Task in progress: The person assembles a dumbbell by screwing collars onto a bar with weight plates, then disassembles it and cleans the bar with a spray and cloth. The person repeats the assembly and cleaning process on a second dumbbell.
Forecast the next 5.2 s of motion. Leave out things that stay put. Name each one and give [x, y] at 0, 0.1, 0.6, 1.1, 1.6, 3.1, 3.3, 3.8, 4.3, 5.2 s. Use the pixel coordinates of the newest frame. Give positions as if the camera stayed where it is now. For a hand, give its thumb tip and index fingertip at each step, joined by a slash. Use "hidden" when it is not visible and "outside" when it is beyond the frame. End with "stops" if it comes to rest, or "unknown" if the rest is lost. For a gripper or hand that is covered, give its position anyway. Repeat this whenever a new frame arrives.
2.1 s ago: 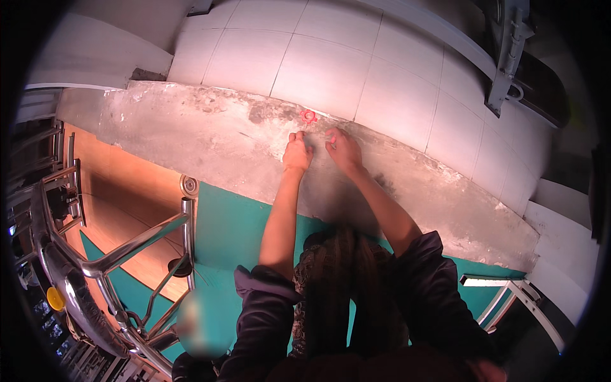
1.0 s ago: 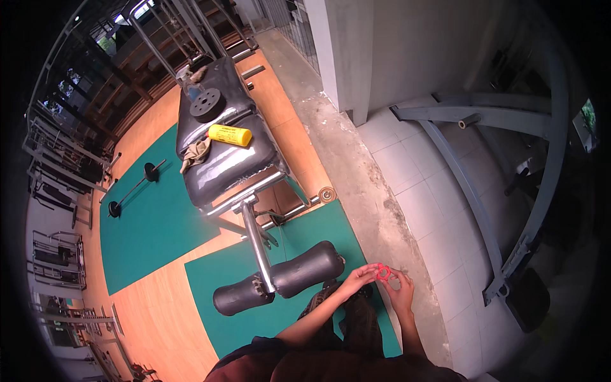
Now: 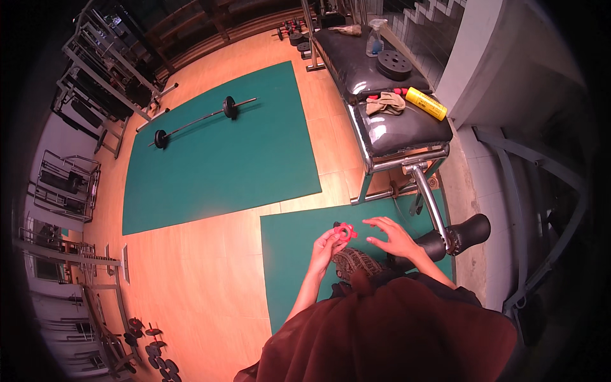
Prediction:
red star-shaped dumbbell collar: [346, 232] [326, 210] [311, 106] [358, 65] hidden [397, 101] stops
red star-shaped dumbbell collar: [373, 97] [373, 97] [373, 97] [373, 97] hidden hidden hidden [380, 101] [387, 91] [402, 71]
beige cleaning cloth: [386, 104] [386, 104] [383, 105] [395, 117] [402, 78] [403, 125] [397, 123] [398, 118] [400, 90] [407, 90]
left hand: [336, 233]/[340, 228] [317, 212]/[322, 206] [302, 113]/[307, 113] [355, 73]/[359, 76] [389, 79]/[397, 81] [400, 116]/[400, 120] [400, 112]/[402, 112] [374, 107]/[384, 105] [386, 90]/[395, 88] [394, 78]/[401, 82]
right hand: [370, 240]/[367, 221] [375, 211]/[373, 195] [373, 112]/[389, 99] [394, 122]/[403, 117] [398, 75]/[406, 81] [411, 128]/[409, 129] [403, 125]/[402, 127] [401, 117]/[400, 123] [397, 85]/[404, 95] [408, 85]/[411, 92]

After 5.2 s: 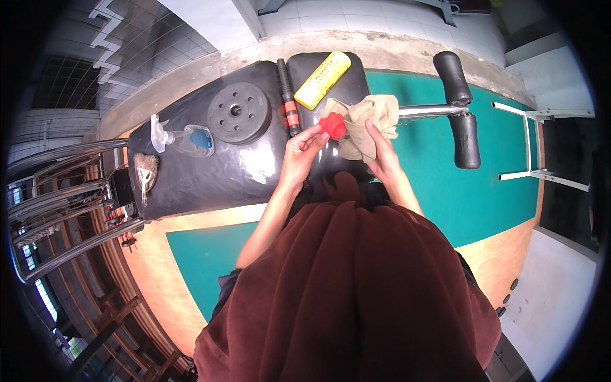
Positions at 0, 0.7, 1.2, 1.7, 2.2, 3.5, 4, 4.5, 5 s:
red star-shaped dumbbell collar: [330, 129] [330, 129] [330, 129] [330, 129] [330, 129] [330, 129] [324, 126] [317, 121] [317, 121]
red star-shaped dumbbell collar: [333, 125] [336, 143] [311, 126] [330, 122] [324, 126] [294, 140] [306, 131] stops
beige cleaning cloth: [365, 126] [357, 149] [387, 143] [389, 152] [387, 151] [318, 164] [325, 162] [326, 162] [334, 154]
left hand: [328, 139]/[330, 126] [326, 138]/[339, 136] [310, 129]/[307, 124] [332, 136]/[329, 128] [323, 133]/[322, 127] [301, 146]/[294, 144] [310, 138]/[306, 136] [315, 153]/[304, 142] [327, 162]/[317, 146]
right hand: [362, 123]/[352, 114] [349, 156]/[345, 134] [394, 137]/[383, 133] [393, 146]/[384, 143] [389, 144]/[381, 142] [324, 173]/[320, 145] [324, 130]/[329, 114] [327, 141]/[332, 121] [350, 158]/[336, 137]

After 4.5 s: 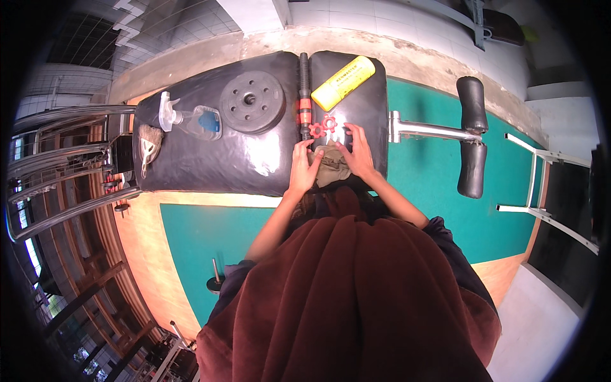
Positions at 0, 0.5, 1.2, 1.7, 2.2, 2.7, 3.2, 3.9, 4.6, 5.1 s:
beige cleaning cloth: [331, 165] [340, 159] [273, 163] [264, 161] stops
clear spray bottle: [194, 120] [194, 120] [194, 120] [191, 110] [200, 96] stops
black round weight plate: [250, 99] [250, 99] [250, 99] [248, 99] [238, 93] [176, 167] [185, 136] stops
small beige hand brush: [149, 145] [149, 145] [149, 145] [149, 145] [149, 145] [149, 145] [149, 145] [137, 131] [186, 121] [189, 122]
small gray-brown dustpan: hidden hidden hidden [151, 150] [151, 150] [151, 150] [151, 150] [152, 147] [171, 150] [178, 149]
left hand: [322, 155]/[313, 142] [333, 166]/[325, 148] [202, 148]/[188, 144] [211, 119]/[193, 100] [217, 94]/[212, 87] [180, 143]/[172, 136] [152, 160]/[154, 162] [152, 159]/[161, 163] [160, 155]/[166, 158] [163, 156]/[166, 161]
right hand: [336, 145]/[344, 126] [356, 166]/[346, 143] [297, 166]/[283, 140] [253, 138]/[254, 95] [239, 121]/[253, 80] [195, 189]/[194, 153] [198, 164]/[185, 137] [147, 139]/[143, 131] [188, 138]/[179, 119] [188, 136]/[181, 119]

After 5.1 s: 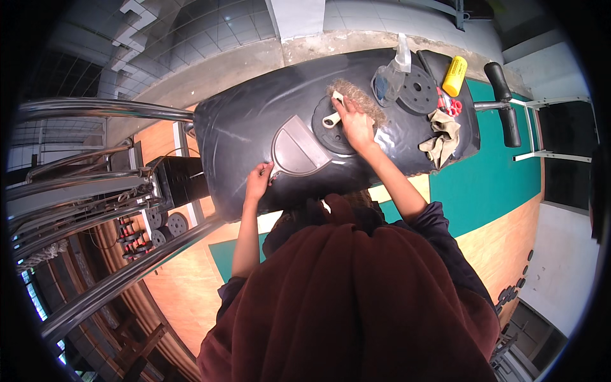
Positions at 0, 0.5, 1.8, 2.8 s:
small beige hand brush: [350, 104] [350, 136] [431, 163] [335, 114]
left hand: [272, 163]/[272, 171] [264, 166]/[261, 168] [333, 96]/[321, 97] [276, 179]/[269, 163]
right hand: [346, 121]/[334, 101] [353, 153]/[339, 128] [440, 166]/[448, 148] [335, 131]/[317, 117]

